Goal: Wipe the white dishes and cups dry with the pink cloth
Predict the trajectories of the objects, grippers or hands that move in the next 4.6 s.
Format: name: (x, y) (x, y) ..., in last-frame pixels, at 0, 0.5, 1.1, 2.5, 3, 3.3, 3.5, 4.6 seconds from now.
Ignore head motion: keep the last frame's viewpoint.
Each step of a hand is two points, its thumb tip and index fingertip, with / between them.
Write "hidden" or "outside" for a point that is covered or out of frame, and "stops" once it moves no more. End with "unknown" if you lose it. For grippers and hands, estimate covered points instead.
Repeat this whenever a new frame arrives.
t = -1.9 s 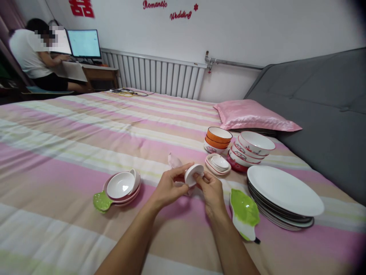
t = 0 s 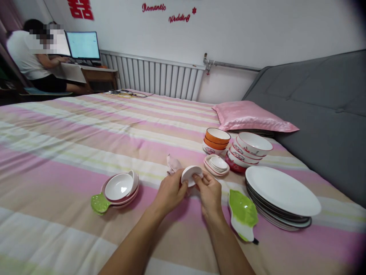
small white dish: (192, 176) (187, 182) (189, 181) (188, 182) (189, 180) (185, 186) (183, 191) (187, 183)
left hand: (186, 181)/(190, 174) (177, 183)/(182, 180) (186, 183)/(186, 176) (182, 186)/(182, 186) (181, 187)/(186, 185) (176, 189)/(180, 190) (174, 192)/(177, 195) (180, 188)/(183, 190)
right hand: (193, 174)/(196, 169) (190, 177)/(191, 168) (192, 176)/(195, 169) (192, 177)/(195, 172) (191, 176)/(196, 173) (188, 180)/(190, 175) (187, 183)/(185, 178) (189, 178)/(193, 174)

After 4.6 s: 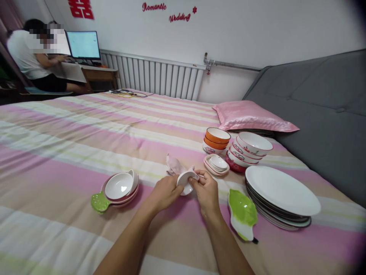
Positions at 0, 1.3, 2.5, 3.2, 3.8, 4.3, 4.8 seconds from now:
left hand: (179, 187)/(183, 189) (180, 187)/(181, 191) (188, 174)/(195, 183) (178, 167)/(189, 171) (178, 167)/(187, 170) (184, 171)/(192, 174) (183, 169)/(189, 173)
right hand: (189, 177)/(193, 174) (188, 178)/(194, 174) (190, 175)/(193, 173) (204, 167)/(199, 164) (189, 178)/(185, 171) (189, 178)/(183, 175) (192, 179)/(186, 176)

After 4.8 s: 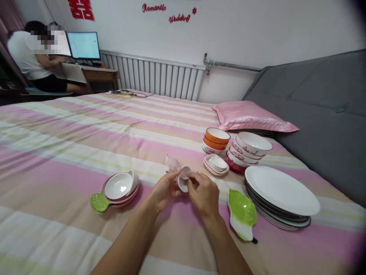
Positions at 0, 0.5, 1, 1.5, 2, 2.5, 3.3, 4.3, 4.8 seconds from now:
small white dish: (185, 180) (182, 175) (187, 182) (185, 179) (185, 176) (178, 170) (187, 182) (186, 189) (185, 188)
pink cloth: (176, 165) (173, 162) (176, 166) (175, 165) (175, 164) (187, 186) (176, 167) stops
left hand: (182, 169)/(189, 173) (178, 167)/(186, 174) (185, 171)/(193, 173) (184, 169)/(189, 173) (183, 168)/(187, 171) (173, 162)/(179, 162) (185, 170)/(191, 174) (183, 169)/(192, 182) (182, 168)/(193, 180)
right hand: (191, 179)/(186, 176) (183, 180)/(176, 180) (189, 177)/(185, 175) (191, 178)/(187, 178) (183, 184)/(181, 186) (200, 169)/(199, 170) (195, 171)/(197, 170) (194, 171)/(190, 169) (189, 176)/(184, 179)

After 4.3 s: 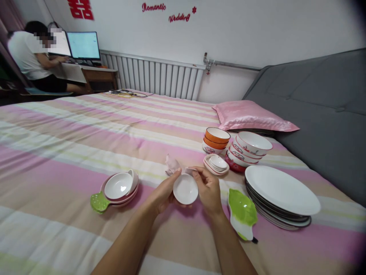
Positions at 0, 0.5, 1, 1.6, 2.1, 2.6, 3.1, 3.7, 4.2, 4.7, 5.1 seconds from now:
left hand: (182, 169)/(192, 181) (182, 168)/(192, 180) (189, 173)/(196, 184) (189, 175)/(187, 190) (184, 176)/(185, 189) (180, 173)/(184, 171) (182, 180)/(187, 178) (178, 178)/(180, 177) (183, 177)/(185, 175) stops
right hand: (193, 171)/(189, 169) (189, 176)/(184, 179) (186, 179)/(187, 176) (188, 179)/(180, 178) (187, 180)/(180, 175) (188, 178)/(183, 177) (186, 181)/(182, 180) (190, 177)/(188, 176) (189, 176)/(189, 175) (190, 175)/(190, 174) (190, 178)/(192, 173)

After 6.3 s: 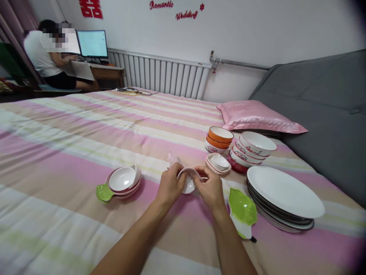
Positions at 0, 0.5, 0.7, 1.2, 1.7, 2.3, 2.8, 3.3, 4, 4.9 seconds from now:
small white dish: (189, 181) (189, 181) (188, 181) (185, 186) (181, 201) (182, 240) (181, 245) (180, 242) stops
pink cloth: (176, 160) (177, 161) (175, 160) (175, 163) (183, 174) (189, 199) (187, 202) (188, 201) (186, 200) (185, 199)
left hand: (185, 172)/(186, 174) (187, 172)/(188, 175) (187, 172)/(187, 174) (185, 177)/(185, 179) (184, 193)/(183, 193) (173, 238)/(171, 222) (168, 248)/(169, 242) (167, 246)/(169, 241) (166, 245)/(167, 242) (165, 246)/(165, 245)
right hand: (193, 174)/(192, 170) (194, 173)/(189, 167) (192, 173)/(188, 168) (189, 179)/(185, 178) (188, 193)/(184, 189) (197, 235)/(193, 225) (197, 244)/(193, 232) (196, 243)/(192, 231) (196, 244)/(190, 231) (195, 245)/(188, 230)

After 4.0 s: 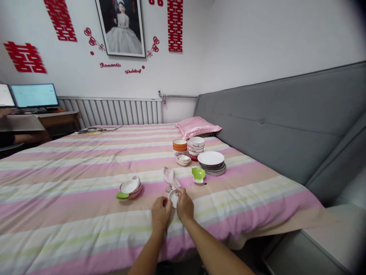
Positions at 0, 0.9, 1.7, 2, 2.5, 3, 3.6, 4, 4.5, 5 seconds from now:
left hand: (169, 200)/(169, 201) (168, 200)/(169, 202) (168, 200)/(168, 202) (168, 200)/(168, 202) (169, 198)/(169, 200) (171, 196)/(171, 195) (172, 194)/(173, 192) (173, 193)/(175, 189) (177, 194)/(176, 188) (176, 196)/(177, 190)

